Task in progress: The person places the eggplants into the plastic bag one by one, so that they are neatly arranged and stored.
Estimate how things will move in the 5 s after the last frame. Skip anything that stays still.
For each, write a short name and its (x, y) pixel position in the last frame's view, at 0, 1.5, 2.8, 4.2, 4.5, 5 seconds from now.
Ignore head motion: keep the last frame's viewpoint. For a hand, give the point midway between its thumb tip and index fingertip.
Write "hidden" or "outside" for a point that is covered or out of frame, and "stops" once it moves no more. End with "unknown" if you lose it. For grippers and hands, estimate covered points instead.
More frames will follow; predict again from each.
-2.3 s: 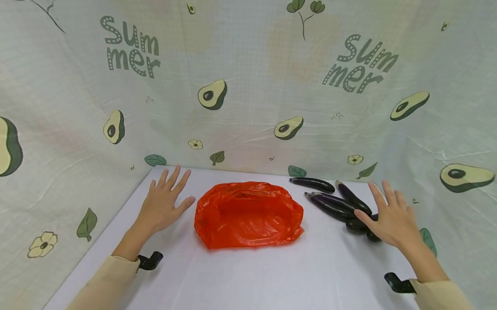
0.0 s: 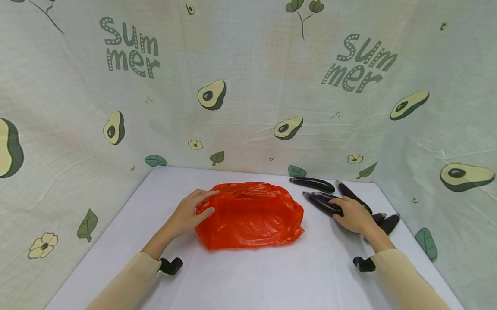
dark purple eggplant: (326, 208) (323, 206) (308, 210) (282, 202) stops
left hand: (216, 203) (218, 203) (224, 199) (227, 203) stops
right hand: (336, 212) (331, 210) (317, 216) (290, 208) stops

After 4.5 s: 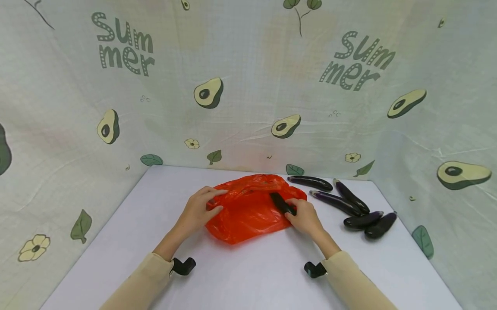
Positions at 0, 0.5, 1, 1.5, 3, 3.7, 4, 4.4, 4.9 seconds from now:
right hand: (288, 209) (288, 209) (288, 206) (287, 205) (373, 213) (382, 227) (392, 232) (396, 235) (398, 236)

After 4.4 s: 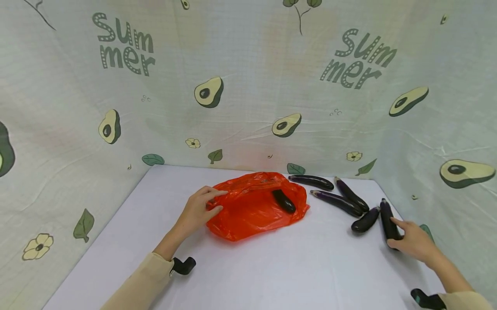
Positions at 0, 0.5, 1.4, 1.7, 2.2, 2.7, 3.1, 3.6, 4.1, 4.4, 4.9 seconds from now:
dark purple eggplant: (389, 224) (390, 224) (368, 204) (347, 207) (321, 213) (300, 212) (287, 204) (275, 201) (274, 201) stops
right hand: (398, 234) (400, 235) (378, 219) (358, 222) (332, 226) (310, 223) (295, 215) (285, 212) (284, 211) (284, 210) (281, 207)

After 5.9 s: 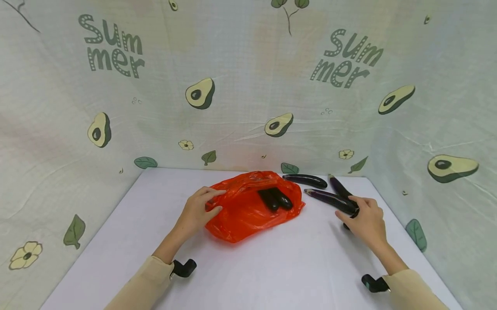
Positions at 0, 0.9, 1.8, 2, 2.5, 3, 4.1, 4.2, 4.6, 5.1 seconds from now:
dark purple eggplant: (347, 226) (362, 217) (373, 219) (376, 216) (353, 206) (313, 211) (268, 199) (267, 198) (263, 200) (258, 201)
right hand: (347, 207) (365, 218) (386, 231) (388, 226) (363, 218) (322, 222) (273, 207) (271, 206) (265, 205) (263, 209)

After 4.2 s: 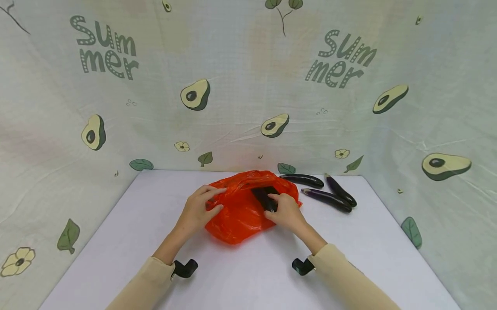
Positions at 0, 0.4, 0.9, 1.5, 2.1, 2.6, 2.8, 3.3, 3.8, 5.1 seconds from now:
dark purple eggplant: (263, 199) (260, 201) (255, 202) stops
right hand: (268, 206) (262, 206) (260, 210) (259, 211) (261, 207) (297, 199) (317, 195) (341, 196) (344, 203) (342, 207)

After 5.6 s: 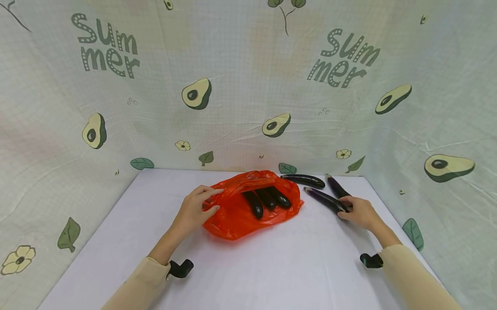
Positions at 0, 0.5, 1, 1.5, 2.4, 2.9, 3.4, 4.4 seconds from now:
dark purple eggplant: (328, 201) (329, 202) (331, 198) (326, 197) (317, 206) (306, 209) (288, 210) (265, 207)
right hand: (344, 210) (342, 211) (344, 209) (343, 210) (334, 217) (324, 219) (308, 219) (277, 216)

